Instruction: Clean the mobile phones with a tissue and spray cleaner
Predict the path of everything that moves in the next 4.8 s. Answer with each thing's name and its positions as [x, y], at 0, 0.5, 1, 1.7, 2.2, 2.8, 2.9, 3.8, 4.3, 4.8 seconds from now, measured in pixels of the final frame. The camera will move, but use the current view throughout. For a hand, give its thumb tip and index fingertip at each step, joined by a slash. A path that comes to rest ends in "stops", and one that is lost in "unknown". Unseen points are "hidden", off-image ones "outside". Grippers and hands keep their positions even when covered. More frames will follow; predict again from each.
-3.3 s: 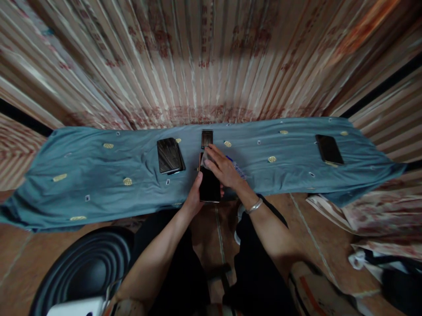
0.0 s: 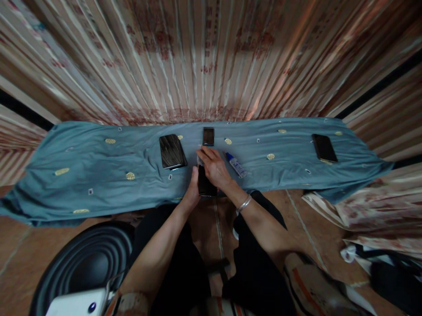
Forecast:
black smartphone with gold edge: [207, 175] [200, 168] [198, 167] [200, 169] [199, 168] [207, 177] [208, 178] [201, 171] [194, 168] [194, 166]
white tissue: [200, 158] [194, 173] [195, 177] [198, 176] [203, 172] [201, 165] [202, 164] [211, 157] [204, 165] [203, 165]
left hand: [196, 163]/[208, 159] [189, 165]/[199, 159] [186, 161]/[198, 165] [187, 161]/[201, 166] [185, 159]/[204, 161] [199, 167]/[208, 162] [199, 167]/[211, 164] [186, 165]/[208, 166] [180, 162]/[199, 159] [182, 163]/[194, 159]
right hand: [204, 161]/[194, 151] [198, 173]/[184, 167] [199, 174]/[183, 171] [202, 174]/[188, 173] [209, 174]/[195, 170] [203, 165]/[195, 160] [204, 163]/[196, 157] [208, 152]/[204, 159] [200, 161]/[198, 168] [201, 162]/[199, 167]

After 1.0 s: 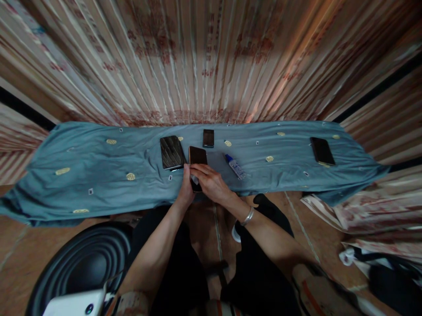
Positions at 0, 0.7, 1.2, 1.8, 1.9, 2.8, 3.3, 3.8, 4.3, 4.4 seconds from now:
black smartphone with gold edge: [198, 169] [200, 170] [199, 169] [207, 178] [207, 179] [201, 173] [194, 169] [194, 167] [184, 167] [181, 167]
white tissue: [194, 178] [198, 177] [202, 173] [201, 166] [202, 165] [210, 159] [204, 166] [203, 166] [199, 189] [199, 192]
left hand: [186, 162]/[198, 166] [187, 162]/[201, 167] [185, 160]/[204, 163] [199, 169]/[207, 164] [199, 169]/[210, 166] [186, 166]/[208, 167] [180, 163]/[199, 160] [182, 164]/[194, 161] [171, 161]/[188, 158] [167, 161]/[185, 157]
right hand: [199, 176]/[184, 172] [202, 175]/[188, 174] [209, 175]/[195, 171] [203, 166]/[195, 161] [204, 164]/[196, 159] [208, 154]/[204, 160] [200, 162]/[198, 169] [201, 164]/[199, 169] [193, 178]/[192, 185] [195, 184]/[194, 191]

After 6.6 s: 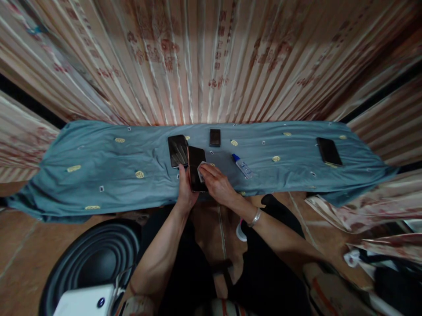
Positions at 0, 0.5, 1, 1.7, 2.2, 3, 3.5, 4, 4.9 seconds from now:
black smartphone with gold edge: [198, 169] [201, 166] [210, 175] [207, 176] [207, 172] [187, 164] [184, 164] [185, 165] [190, 164]
white tissue: [201, 171] [194, 179] [203, 167] [213, 156] [218, 164] [205, 182] [200, 177] [200, 179] [203, 180]
left hand: [182, 163]/[201, 162] [185, 165]/[201, 168] [208, 170]/[210, 163] [208, 173]/[208, 168] [203, 165]/[207, 163] [176, 158]/[191, 156] [172, 160]/[189, 157] [176, 162]/[194, 161] [181, 160]/[201, 158]
right hand: [205, 178]/[193, 169] [198, 186]/[187, 178] [203, 168]/[196, 161] [214, 158]/[207, 152] [212, 158]/[211, 165] [201, 175]/[201, 183] [204, 177]/[195, 170] [203, 178]/[195, 173] [206, 178]/[196, 174]

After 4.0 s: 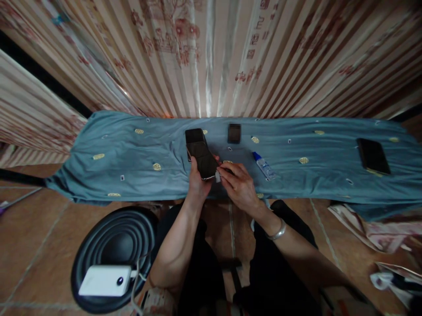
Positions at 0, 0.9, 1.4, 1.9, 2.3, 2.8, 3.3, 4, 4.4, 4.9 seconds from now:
black smartphone with gold edge: [202, 160] [207, 159] [208, 160] [211, 158] [215, 156] [229, 158] [235, 169] [225, 163] [232, 170] [230, 171]
white tissue: [218, 176] [221, 177] [216, 179] [215, 179] [220, 170] [228, 159] [228, 153] [226, 156] stops
left hand: [193, 156]/[212, 156] [199, 154]/[219, 154] [199, 156]/[220, 156] [197, 157]/[221, 154] [208, 157]/[207, 145] [222, 161]/[231, 154] [227, 164]/[233, 155] [216, 158]/[225, 151] [222, 161]/[232, 154] [220, 161]/[229, 156]
right hand: [221, 175]/[212, 169] [224, 176]/[214, 170] [220, 179]/[210, 172] [218, 179]/[208, 172] [222, 173]/[213, 164] [227, 163]/[223, 152] [233, 159]/[226, 144] [230, 168]/[221, 151] [232, 162]/[224, 146] [230, 165]/[220, 149]

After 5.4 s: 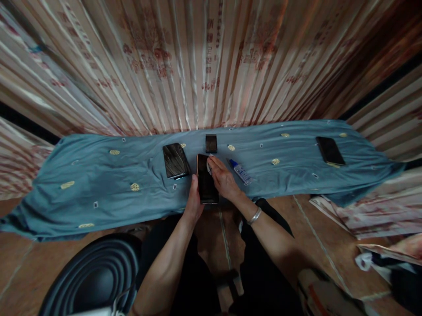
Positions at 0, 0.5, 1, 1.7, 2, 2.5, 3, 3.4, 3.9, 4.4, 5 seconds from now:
black smartphone with gold edge: [207, 179] [202, 175] [199, 175] [200, 174] [195, 171] [188, 170] [188, 170] [190, 169] [207, 178] [212, 182] [207, 179]
white tissue: [209, 166] [203, 173] [202, 175] [197, 177] [194, 186] [197, 184] [199, 184] [200, 184] [203, 172] [213, 162] [217, 165]
left hand: [195, 172]/[207, 166] [189, 170]/[202, 164] [185, 171]/[200, 164] [188, 170]/[201, 166] [181, 171]/[201, 167] [172, 168]/[195, 165] [174, 166]/[197, 167] [176, 169]/[197, 164] [194, 173]/[204, 164] [202, 174]/[215, 172] [195, 175]/[207, 171]
right hand: [213, 171]/[205, 158] [210, 179]/[196, 168] [208, 182]/[195, 173] [203, 183]/[190, 174] [199, 192]/[186, 182] [203, 192]/[190, 184] [202, 190]/[191, 182] [204, 190]/[192, 181] [207, 181]/[196, 166] [215, 164]/[208, 154] [211, 159]/[210, 164]

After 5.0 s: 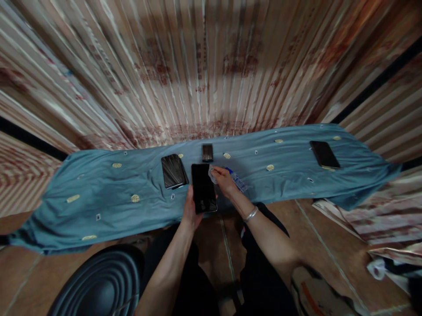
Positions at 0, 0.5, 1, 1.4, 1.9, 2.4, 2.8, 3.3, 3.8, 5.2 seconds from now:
black smartphone with gold edge: [204, 188] [198, 172] [195, 168] [184, 173] [185, 173] [186, 171] [184, 169] [187, 170] [193, 169] [212, 182]
white tissue: [212, 175] [211, 179] [211, 186] [198, 183] [195, 184] [194, 186] [195, 184] [190, 187] [195, 181] [210, 163]
left hand: [192, 185]/[204, 180] [187, 168]/[197, 164] [184, 166]/[200, 163] [174, 172]/[189, 167] [174, 170]/[191, 166] [176, 170]/[193, 167] [174, 168]/[189, 164] [176, 168]/[192, 164] [187, 172]/[193, 163] [217, 181]/[216, 172]
right hand: [207, 169]/[207, 173] [205, 172]/[208, 180] [205, 180]/[203, 186] [199, 186]/[193, 177] [199, 188]/[190, 176] [198, 188]/[189, 178] [198, 187]/[189, 175] [193, 191]/[184, 178] [196, 184]/[191, 173] [211, 165]/[205, 159]

